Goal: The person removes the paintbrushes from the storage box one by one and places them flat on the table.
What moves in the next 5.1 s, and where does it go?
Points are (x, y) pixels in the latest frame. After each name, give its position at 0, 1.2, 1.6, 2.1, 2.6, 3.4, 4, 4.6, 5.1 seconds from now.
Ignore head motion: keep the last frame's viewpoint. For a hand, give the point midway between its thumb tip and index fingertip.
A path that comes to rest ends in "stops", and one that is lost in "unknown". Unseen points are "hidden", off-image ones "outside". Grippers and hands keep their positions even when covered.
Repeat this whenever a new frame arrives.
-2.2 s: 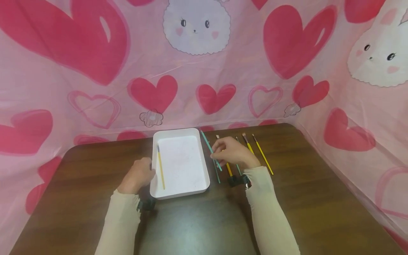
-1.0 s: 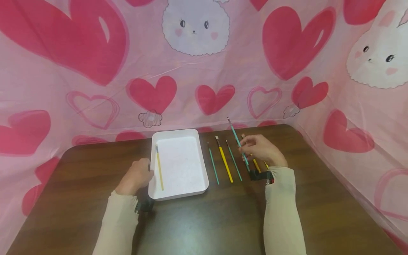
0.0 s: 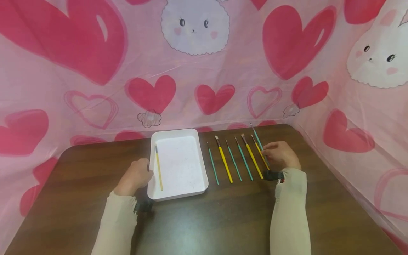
teal paintbrush: (260, 145) (270, 152) (270, 152) (271, 152) (270, 151) (269, 152) stops
right hand: (264, 153) (277, 160) (277, 160) (279, 161) (279, 159) (239, 143) (188, 160) (161, 172) (159, 171)

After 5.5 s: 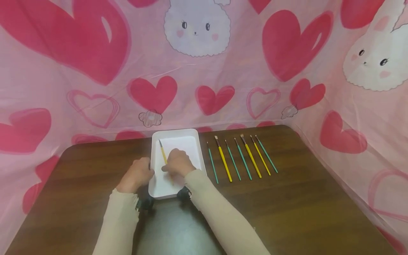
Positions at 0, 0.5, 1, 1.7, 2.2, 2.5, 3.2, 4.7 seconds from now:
thin yellow paintbrush: (166, 161) (177, 159) (195, 153) (214, 149) (227, 144) (234, 142) (250, 142) (275, 146)
right hand: (165, 169) (177, 165) (196, 161) (216, 156) (229, 151) (237, 150) (251, 147) (279, 154)

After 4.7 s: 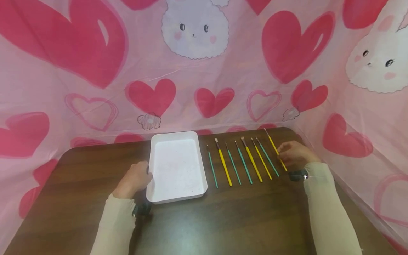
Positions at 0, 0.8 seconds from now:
right hand: (280, 158) (285, 165)

